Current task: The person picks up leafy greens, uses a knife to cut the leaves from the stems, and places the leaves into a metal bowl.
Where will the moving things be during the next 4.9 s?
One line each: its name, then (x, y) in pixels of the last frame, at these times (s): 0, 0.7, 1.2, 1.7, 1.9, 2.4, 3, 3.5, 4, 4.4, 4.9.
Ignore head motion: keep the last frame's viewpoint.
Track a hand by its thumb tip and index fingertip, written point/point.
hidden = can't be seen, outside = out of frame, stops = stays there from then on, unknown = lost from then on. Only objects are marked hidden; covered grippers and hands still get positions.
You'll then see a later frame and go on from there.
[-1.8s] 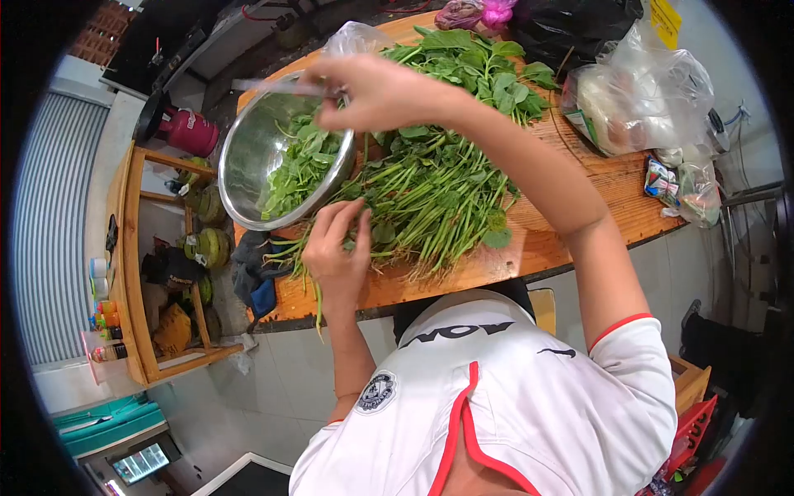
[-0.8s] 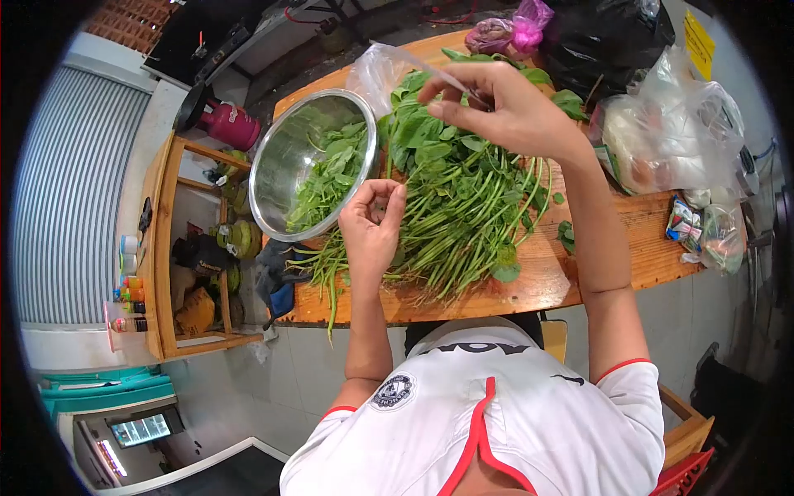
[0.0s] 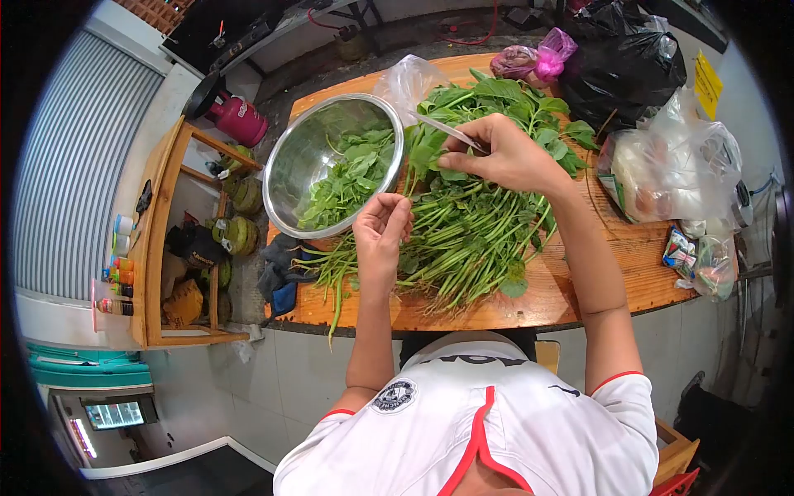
steel kitchen knife: (462, 138) (439, 148) (457, 124) (437, 140) (432, 160) (441, 143) (429, 170) (377, 213) (346, 203) (373, 190) (633, 110)
thin leafy green sprig: (411, 186) (411, 186) (408, 185) (389, 190) (391, 189) (378, 191) (375, 194) (357, 210) (344, 211) (341, 223) (380, 261)
left hand: (405, 199)/(407, 206) (407, 200)/(409, 209) (404, 202)/(406, 206) (382, 203)/(386, 205) (385, 205)/(389, 206) (361, 203)/(367, 203) (358, 206)/(363, 207) (353, 210)/(354, 215) (341, 208)/(347, 212) (337, 218)/(340, 219) (374, 247)/(385, 237)
right hand: (444, 163)/(454, 163) (426, 175)/(436, 159) (439, 143)/(445, 147) (412, 193)/(419, 166) (406, 191)/(403, 170) (428, 183)/(429, 184) (421, 206)/(423, 189) (381, 224)/(370, 201) (347, 208)/(338, 194) (355, 163)/(344, 182) (621, 92)/(589, 71)

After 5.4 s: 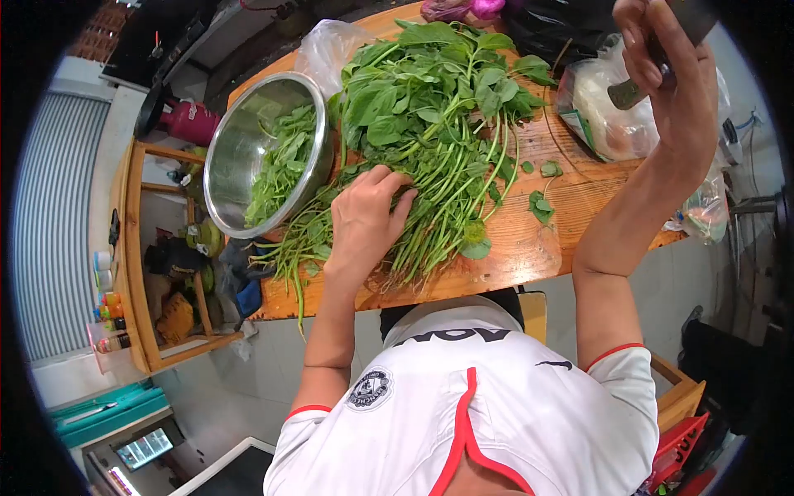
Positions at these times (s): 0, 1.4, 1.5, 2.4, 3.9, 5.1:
steel kitchen knife: (670, 43) (677, 82) (678, 83) (573, 12) (300, 190) (263, 195)
long thick leafy stalk: (422, 167) (445, 116) (408, 91) (232, 95) (250, 250) (249, 236)
left hand: (407, 193)/(405, 183) (433, 145)/(423, 141) (410, 108)/(408, 112) (213, 130)/(250, 83) (253, 260)/(244, 231) (261, 240)/(253, 219)
right hand: (667, 11)/outside outside (672, 3)/outside outside (301, 190)/(284, 163) (224, 196)/(233, 186)

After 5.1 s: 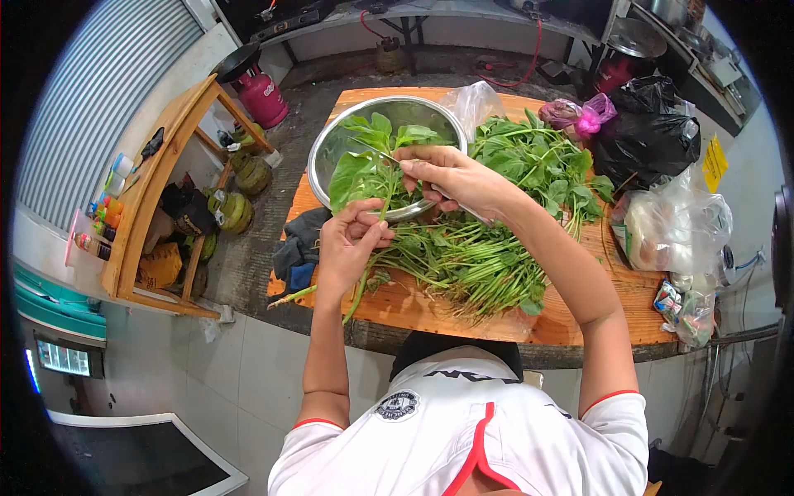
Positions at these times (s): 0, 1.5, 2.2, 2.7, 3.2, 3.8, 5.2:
steel kitchen knife: (431, 186) (427, 198) (415, 186) (418, 194) (413, 196) (420, 186) (424, 200)
long thick leafy stalk: (382, 213) (381, 209) (373, 208) (376, 215) (371, 223) (383, 246) (376, 239)
left hand: (383, 223)/(381, 203) (384, 210)/(382, 194) (376, 196)/(375, 185) (385, 187)/(384, 176) (388, 184)/(382, 185) (401, 201)/(380, 177) (393, 196)/(365, 170)
right hand: (405, 166)/(394, 164) (402, 177)/(390, 171) (405, 165)/(390, 167) (403, 172)/(392, 172) (407, 173)/(387, 173) (412, 161)/(395, 163) (411, 184)/(395, 176)

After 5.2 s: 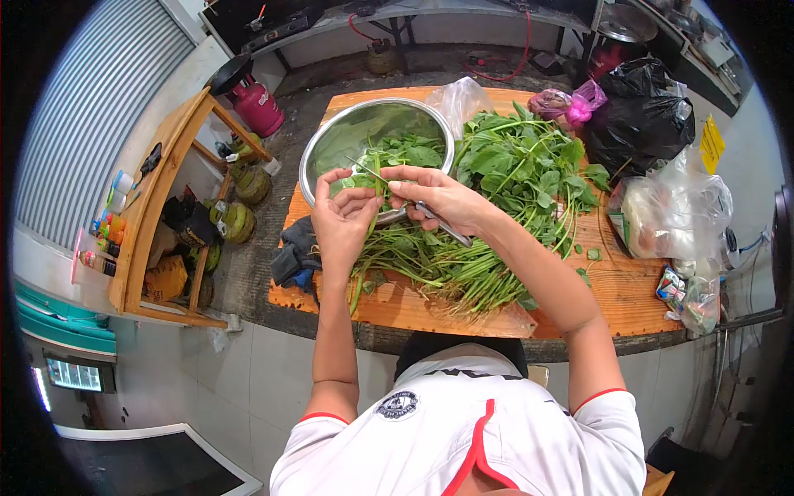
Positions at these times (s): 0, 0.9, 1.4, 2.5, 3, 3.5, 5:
steel kitchen knife: (409, 201) (427, 195) (651, 146) (558, 128) (564, 132) (559, 134) (583, 136)
long thick leafy stalk: (367, 242) (369, 260) (364, 277) (364, 277) (364, 277) hidden hidden
slender stalk with three leaves: hidden hidden hidden (533, 141) (528, 131) (510, 136) (530, 149)
left hand: (380, 199)/(350, 175) (392, 229)/(386, 217) (450, 222)/(446, 218) (528, 157)/(517, 117) (521, 155)/(518, 117) (499, 138)/(488, 113) (516, 148)/(513, 119)
right hand: (394, 186)/(380, 179) (404, 166)/(398, 194) (675, 121)/(624, 84) (547, 146)/(546, 132) (544, 147)/(545, 148) (532, 165)/(538, 142) (551, 147)/(553, 153)

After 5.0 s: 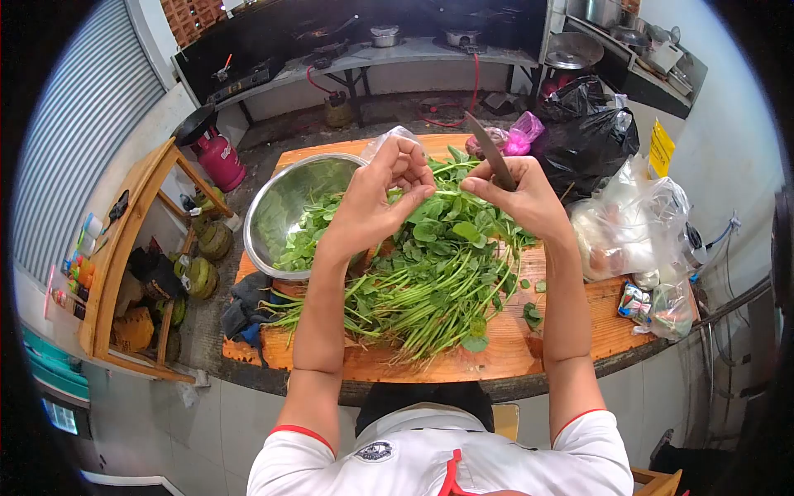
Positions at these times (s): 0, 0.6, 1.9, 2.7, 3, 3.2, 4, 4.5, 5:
steel kitchen knife: (500, 167) (505, 161) (540, 156) (522, 154) (488, 168) (391, 220) (314, 259) (334, 257) (329, 276)
slender stalk with three leaves: (444, 190) (438, 173) (446, 162) (417, 151) (366, 177) (348, 241) (311, 261) (317, 265) (312, 274)
left hand: (429, 191)/(422, 163) (418, 170)/(411, 151) (428, 176)/(435, 169) (415, 169)/(414, 152) (364, 194)/(363, 181) (346, 253)/(344, 240) (315, 269)/(312, 257) (317, 271)/(315, 263) (308, 265)/(309, 265)
right hand: (466, 185)/(472, 190) (473, 180)/(478, 172) (500, 164)/(504, 136) (520, 148)/(518, 129) (493, 144)/(464, 137) (401, 214)/(380, 198) (320, 265)/(312, 249) (323, 240)/(314, 237) (324, 270)/(315, 260)

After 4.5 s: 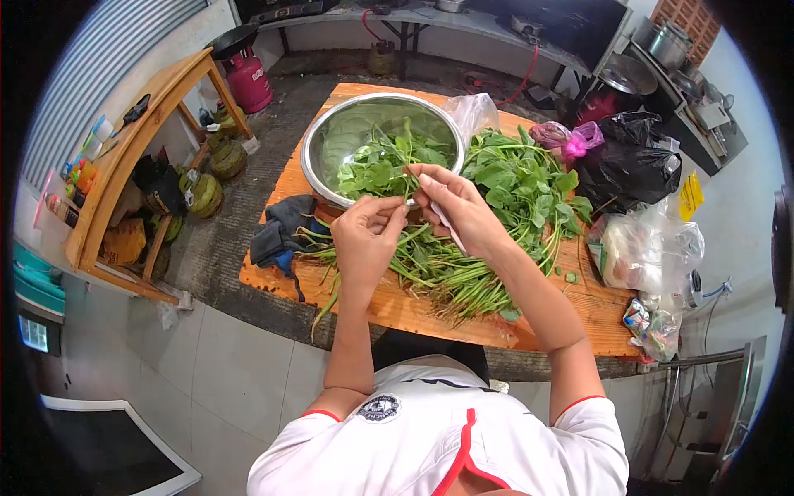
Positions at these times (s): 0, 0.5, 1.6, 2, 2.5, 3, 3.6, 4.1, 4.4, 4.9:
steel kitchen knife: (428, 198) (420, 216) (443, 210) (438, 212) (433, 211) (432, 214) (642, 206) (653, 217) (663, 220) (605, 152)
slender stalk with three leaves: (404, 202) (398, 209) (409, 214) (408, 205) (404, 204) (405, 224) hidden hidden hidden hidden
curved stalk with broad leaves: hidden hidden hidden hidden hidden hidden hidden (524, 249) (531, 211) (527, 177)
left hand: (402, 208)/(399, 199) (393, 200)/(392, 200) (406, 207)/(402, 204) (404, 198)/(400, 196) (400, 196)/(397, 194) (404, 223)/(404, 216) (477, 242)/(483, 234) (523, 251)/(521, 244) (535, 218)/(537, 185) (512, 178)/(508, 156)
right hand: (426, 179)/(407, 172) (422, 208)/(403, 196) (448, 196)/(425, 189) (440, 204)/(412, 190) (432, 204)/(408, 190) (430, 195)/(410, 205) (684, 172)/(660, 141) (698, 188)/(678, 153) (705, 193)/(685, 157) (592, 162)/(583, 161)

